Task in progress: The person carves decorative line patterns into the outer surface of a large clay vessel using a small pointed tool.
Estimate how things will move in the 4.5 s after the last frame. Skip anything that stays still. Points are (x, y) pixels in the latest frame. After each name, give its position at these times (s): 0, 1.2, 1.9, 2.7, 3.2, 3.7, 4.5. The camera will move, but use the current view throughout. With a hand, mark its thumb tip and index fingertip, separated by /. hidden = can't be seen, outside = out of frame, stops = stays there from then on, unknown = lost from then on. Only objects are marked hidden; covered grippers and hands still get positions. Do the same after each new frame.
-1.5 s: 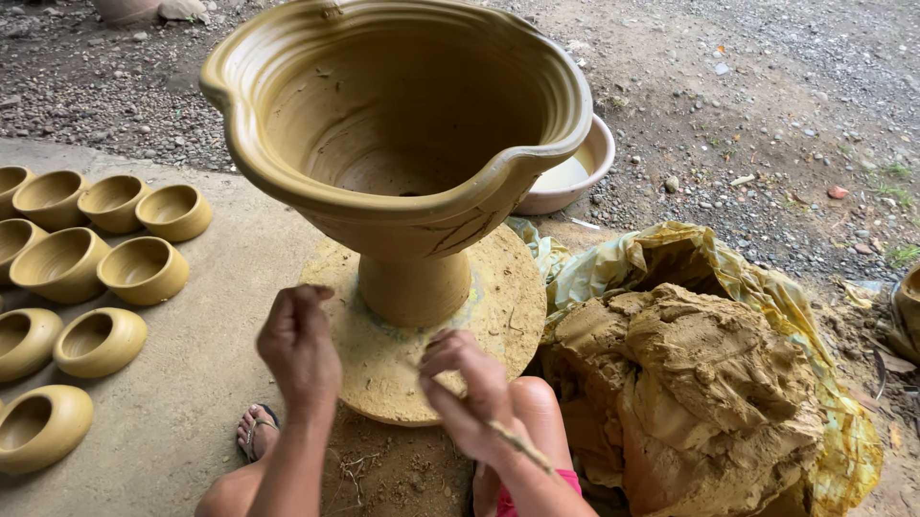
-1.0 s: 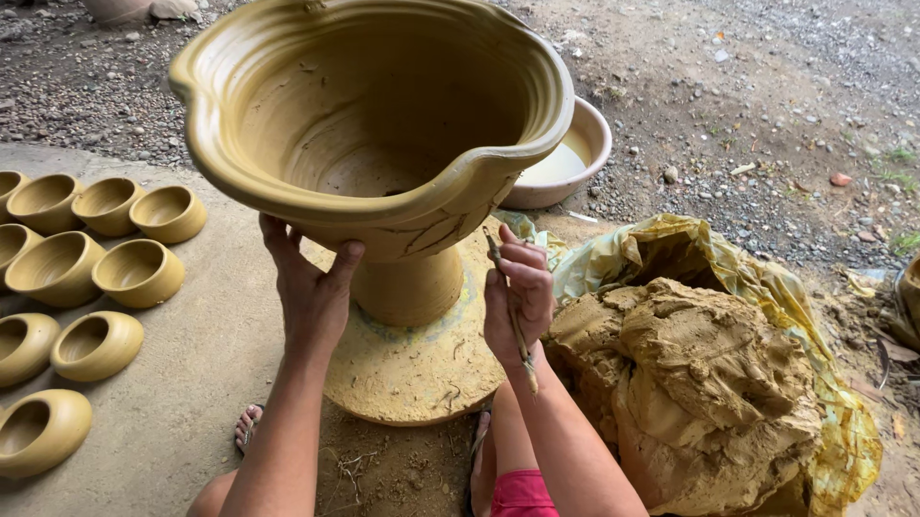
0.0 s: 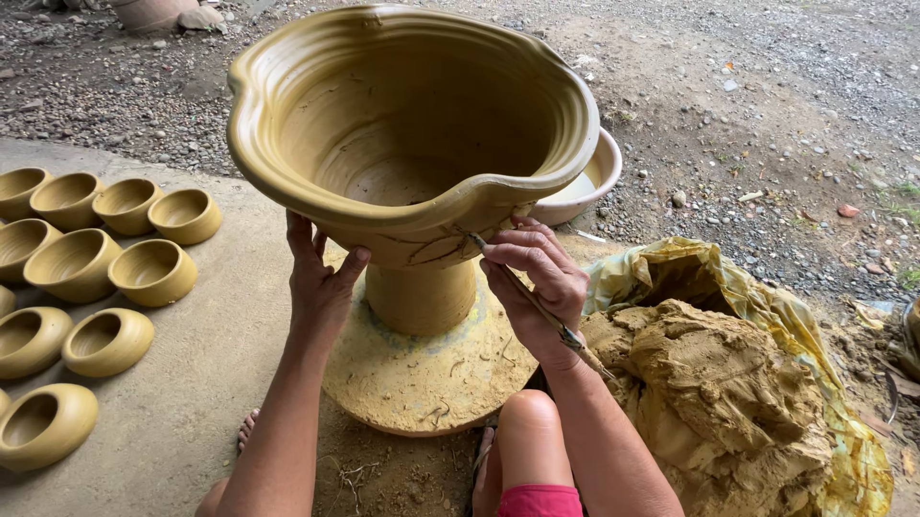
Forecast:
thin pointed carving tool: (540, 307) (562, 369) (505, 312) (500, 320) (499, 326) (488, 320) (479, 326)
left hand: (371, 250)/(292, 198) (357, 282)/(320, 267) (378, 257)/(293, 207) stops
right hand: (483, 260)/(490, 248) (490, 298)/(493, 305) (487, 261)/(498, 258) (476, 261)/(486, 262) (479, 266)/(483, 275) (464, 258)/(471, 260) (454, 264)/(461, 271)

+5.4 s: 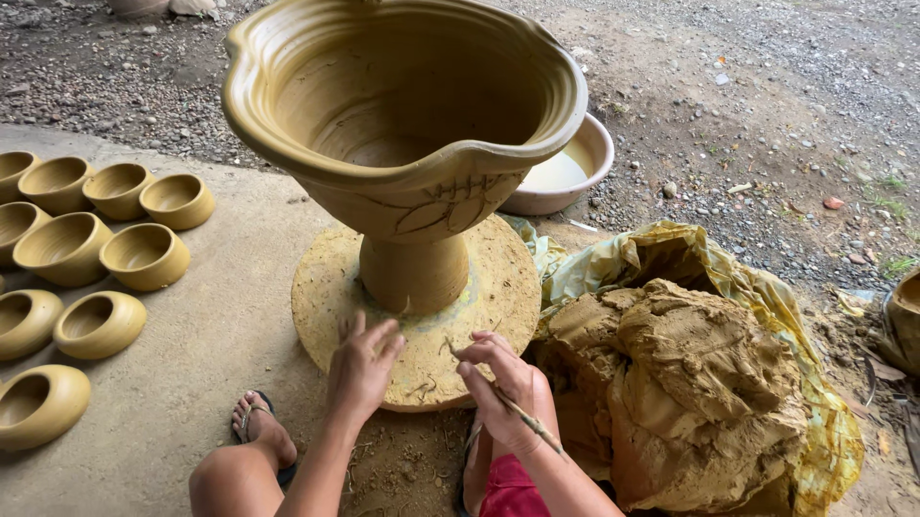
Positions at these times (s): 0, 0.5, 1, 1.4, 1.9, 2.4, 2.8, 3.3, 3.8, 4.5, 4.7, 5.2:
thin pointed carving tool: (509, 404) (504, 348) (510, 349) (541, 355) (563, 274) (518, 322) (484, 330) (467, 327) (464, 295) (476, 296) stops
left hand: (399, 335)/(382, 321) (403, 420)/(372, 377) (428, 321)/(373, 280) (469, 367)/(463, 356) (303, 197)/(292, 170) (333, 214)/(287, 170) (333, 208)/(291, 172) (333, 208)/(295, 180) (423, 250)/(413, 236) (431, 258)/(377, 234) (430, 257)/(384, 235) (433, 252)/(346, 217)
right hand: (465, 370)/(466, 358) (474, 314)/(477, 294) (493, 317)/(488, 300) (524, 317)/(519, 302) (552, 226)/(545, 203) (492, 281)/(496, 274) (454, 275)/(466, 277) (442, 273)/(451, 268) (438, 263)/(440, 255) (445, 265)/(454, 258) (444, 261)/(455, 252) (444, 256)/(467, 241)

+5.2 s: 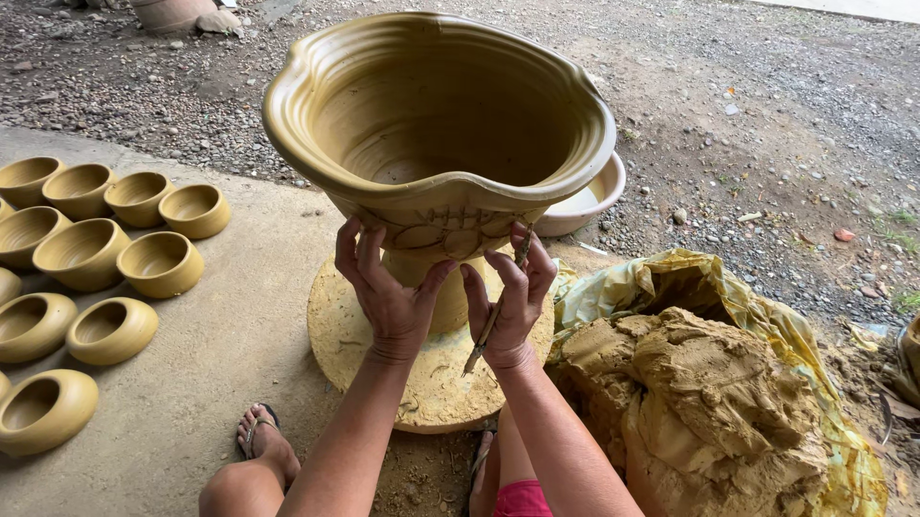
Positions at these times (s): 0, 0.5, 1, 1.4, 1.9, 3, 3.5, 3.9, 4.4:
thin pointed carving tool: (499, 302) (502, 300) (501, 298) (501, 292) (496, 276) (496, 284) (474, 295) (484, 327) (482, 337)
left hand: (454, 263)/(372, 226) (419, 239)/(327, 205) (430, 244)/(328, 204) (428, 240)/(331, 205) (431, 239)/(337, 203) (431, 236)/(337, 206) (429, 234)/(339, 204) (425, 234)/(336, 202) (420, 237)/(316, 187)
right hand: (464, 267)/(489, 253) (473, 267)/(492, 254) (470, 263)/(495, 249) (470, 258)/(497, 241) (469, 242)/(498, 230) (467, 251)/(495, 239) (448, 266)/(462, 249) (465, 298)/(462, 272) (462, 279)/(470, 278)

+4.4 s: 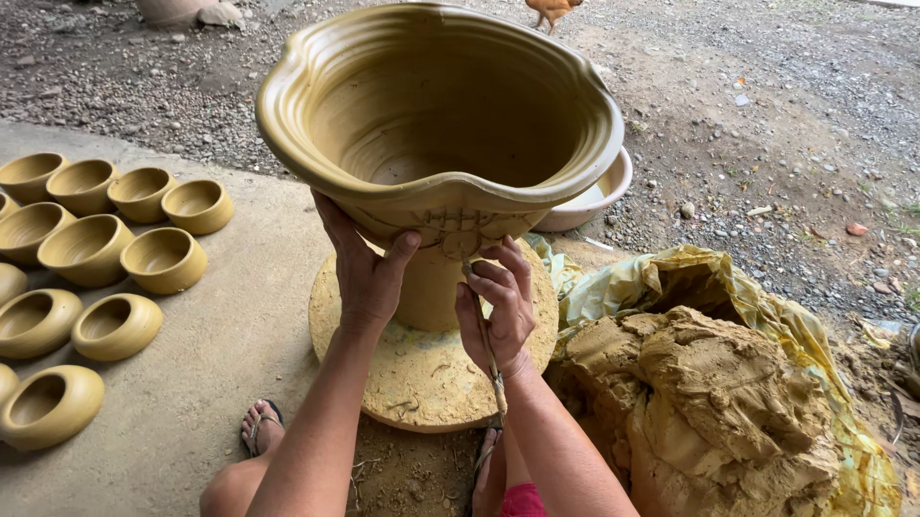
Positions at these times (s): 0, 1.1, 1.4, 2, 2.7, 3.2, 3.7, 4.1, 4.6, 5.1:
thin pointed carving tool: (486, 342) (477, 330) (481, 334) (491, 333) (498, 331) (516, 336) (525, 323) (525, 325) stops
right hand: (466, 281)/(473, 280) (464, 270)/(470, 273) (467, 278)/(469, 280) (472, 273)/(480, 274) (477, 272)/(485, 273) (491, 279)/(494, 282) (498, 274)/(504, 277) (501, 273)/(504, 271) (495, 275)/(504, 274) (490, 266)/(497, 266)

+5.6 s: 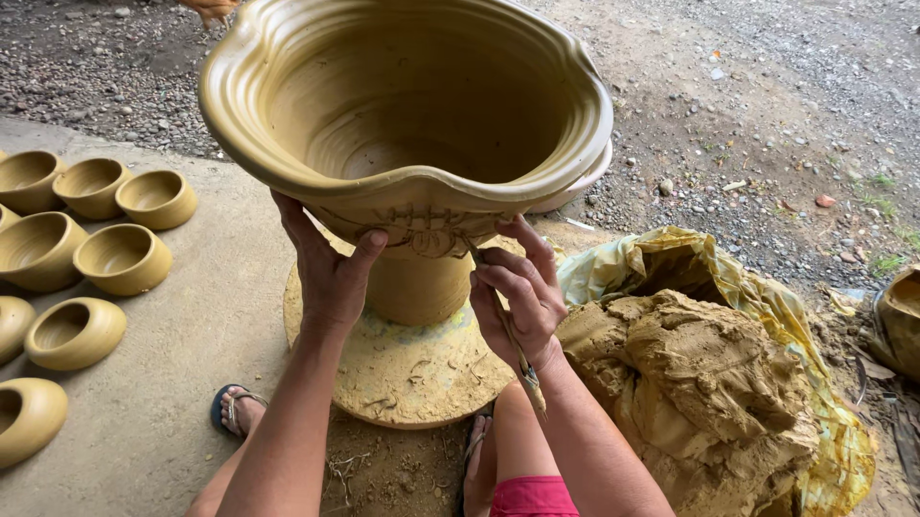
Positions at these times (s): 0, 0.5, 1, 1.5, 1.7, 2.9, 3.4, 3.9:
thin pointed carving tool: (506, 325) (525, 324) (541, 319) (551, 308) (537, 319) (476, 339) (474, 332) (485, 331)
round pottery wheel: (411, 317) (411, 317) (411, 317) (411, 317) (411, 317) (426, 317) stops
left hand: (383, 238)/(272, 175) (382, 238)/(273, 176) (383, 240)/(272, 176) (377, 239)/(269, 178) (377, 240)/(270, 180) (364, 232)/(281, 178) (374, 239)/(284, 192) (382, 241)/(286, 197)
right hand: (478, 265)/(483, 268) (496, 257)/(497, 258) (509, 253)/(513, 254) (514, 242)/(521, 242) (507, 252)/(509, 253) (454, 285)/(466, 284) (454, 275)/(466, 278) (466, 272)/(477, 272)

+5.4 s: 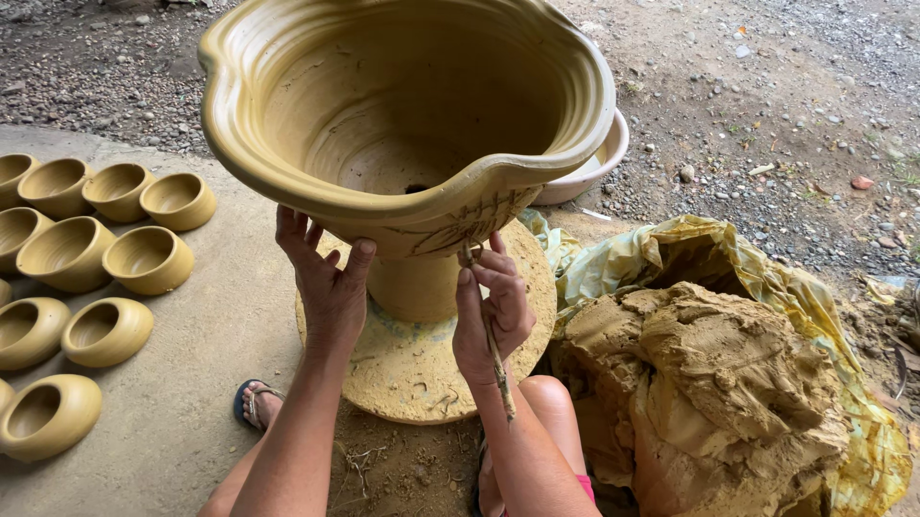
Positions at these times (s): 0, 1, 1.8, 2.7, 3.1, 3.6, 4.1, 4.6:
thin pointed carving tool: (489, 332) (474, 331) (448, 359) (466, 407) (504, 401) (573, 359) (575, 350) (517, 316)
left hand: (371, 242)/(283, 199) (386, 245)/(293, 201) (381, 244)/(287, 196) (405, 304)/(422, 318) (388, 297)/(362, 284) (413, 276)/(324, 243) (429, 270)/(355, 218) (430, 252)/(327, 227)
right hand: (467, 269)/(469, 279) (455, 262)/(464, 272) (402, 278)/(408, 289) (429, 365)/(433, 358) (470, 379)/(446, 351) (539, 300)/(547, 291) (538, 292)/(552, 286) (485, 265)/(497, 268)

